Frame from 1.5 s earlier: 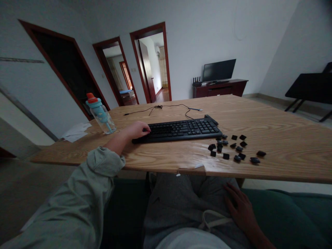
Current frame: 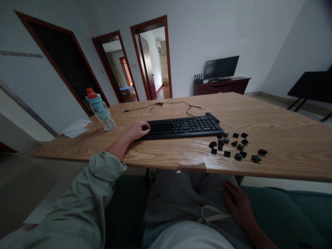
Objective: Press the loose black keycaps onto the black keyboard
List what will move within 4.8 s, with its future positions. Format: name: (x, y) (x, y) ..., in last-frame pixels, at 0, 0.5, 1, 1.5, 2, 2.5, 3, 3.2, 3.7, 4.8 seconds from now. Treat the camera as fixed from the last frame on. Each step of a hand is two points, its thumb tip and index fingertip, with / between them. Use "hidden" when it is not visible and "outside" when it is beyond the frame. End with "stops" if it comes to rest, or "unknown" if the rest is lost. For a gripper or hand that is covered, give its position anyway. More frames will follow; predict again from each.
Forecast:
black keycap: (212, 145) (212, 145) (212, 145) (212, 145) (204, 144) (201, 146) (153, 122) (149, 124) (151, 125) (153, 125)
left hand: (149, 130)/(150, 129) (149, 130)/(151, 128) (146, 130)/(152, 129) (184, 141)/(191, 139) (204, 145)/(206, 145) (202, 150)/(201, 145) (155, 124)/(154, 123) (150, 125)/(150, 124) (152, 127)/(153, 127) (152, 127)/(154, 126)

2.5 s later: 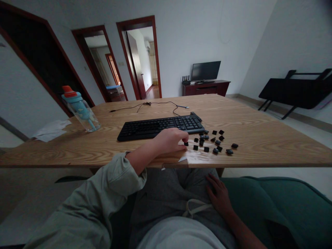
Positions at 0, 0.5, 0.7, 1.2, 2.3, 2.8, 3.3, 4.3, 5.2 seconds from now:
black keycap: (186, 144) (140, 122) (137, 124) (139, 125) (140, 125) (140, 124) hidden hidden hidden
black keycap: (196, 147) (196, 147) (196, 147) (196, 147) (196, 147) (196, 147) (196, 147) (196, 147) (150, 119)
left hand: (185, 148)/(185, 143) (141, 124)/(141, 123) (137, 125)/(136, 124) (139, 127)/(140, 127) (139, 127)/(141, 126) (138, 127)/(141, 126) (138, 128)/(141, 126) (122, 121)/(124, 119) (149, 122)/(151, 117)
right hand: (208, 186)/(206, 178) (208, 187)/(206, 178) (208, 187)/(207, 178) (208, 187)/(207, 178) (208, 187)/(206, 178) (208, 187)/(206, 178) (208, 187)/(207, 178) (197, 147)/(190, 148) (150, 118)/(149, 119)

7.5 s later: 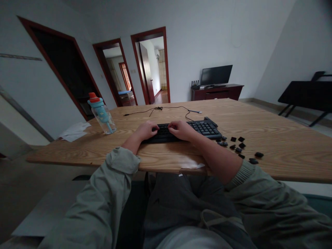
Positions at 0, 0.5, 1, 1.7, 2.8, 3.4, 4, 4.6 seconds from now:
black keycap: hidden hidden hidden hidden (228, 156) (207, 139) (174, 119) (147, 126)
left hand: (157, 131)/(159, 130) (156, 131)/(158, 130) (156, 131)/(158, 129) (157, 130)/(158, 129) (152, 132)/(159, 129) (171, 132)/(174, 127) (172, 124)/(173, 119) (150, 127)/(150, 124)

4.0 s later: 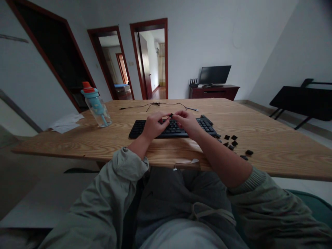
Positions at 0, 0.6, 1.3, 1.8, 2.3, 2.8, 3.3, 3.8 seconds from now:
black keycap: (171, 116) (143, 121) (147, 126) (149, 126) hidden hidden hidden hidden
black keycap: hidden hidden hidden hidden hidden (229, 155) (209, 147) (171, 122)
left hand: (169, 119)/(170, 115) (146, 122)/(147, 119) (149, 128)/(150, 128) (150, 128)/(152, 127) (147, 128)/(152, 128) (150, 125)/(153, 125) (153, 124)/(157, 122) (159, 122)/(159, 120)
right hand: (172, 116)/(175, 117) (172, 121)/(171, 112) (171, 125)/(168, 116) (170, 126)/(167, 121) (172, 124)/(168, 121) (233, 158)/(225, 156) (210, 151)/(207, 150) (173, 125)/(170, 121)

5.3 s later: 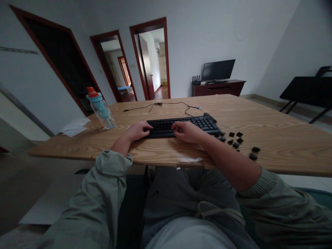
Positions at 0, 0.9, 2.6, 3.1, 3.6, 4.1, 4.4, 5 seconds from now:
black keycap: hidden hidden hidden (188, 133) (178, 126) (180, 125) (152, 117) (158, 124)
left hand: (149, 132)/(153, 129) (150, 131)/(153, 130) (149, 132)/(155, 124) (187, 139)/(187, 133) (178, 128)/(178, 126) (179, 129)/(180, 124) (154, 119)/(154, 117) (158, 126)/(160, 124)

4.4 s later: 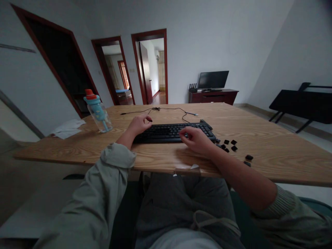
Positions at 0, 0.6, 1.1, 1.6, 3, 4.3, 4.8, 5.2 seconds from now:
dark handheld keyboard tool: (206, 124) (206, 124) (206, 124) (206, 124) (206, 124) (206, 124) (207, 115) (207, 108)
black keycap: (150, 122) (155, 128) hidden hidden hidden hidden hidden hidden
left hand: (152, 124)/(152, 122) (155, 131)/(158, 129) (155, 131)/(158, 131) (153, 129)/(158, 127) (123, 138)/(123, 139) (136, 126)/(138, 126) (137, 126)/(139, 126) (143, 127)/(144, 127)
right hand: (181, 137)/(179, 137) (181, 141)/(180, 143) (181, 141)/(179, 143) (218, 150)/(210, 145) (172, 136)/(169, 134) (201, 124)/(206, 126) unknown

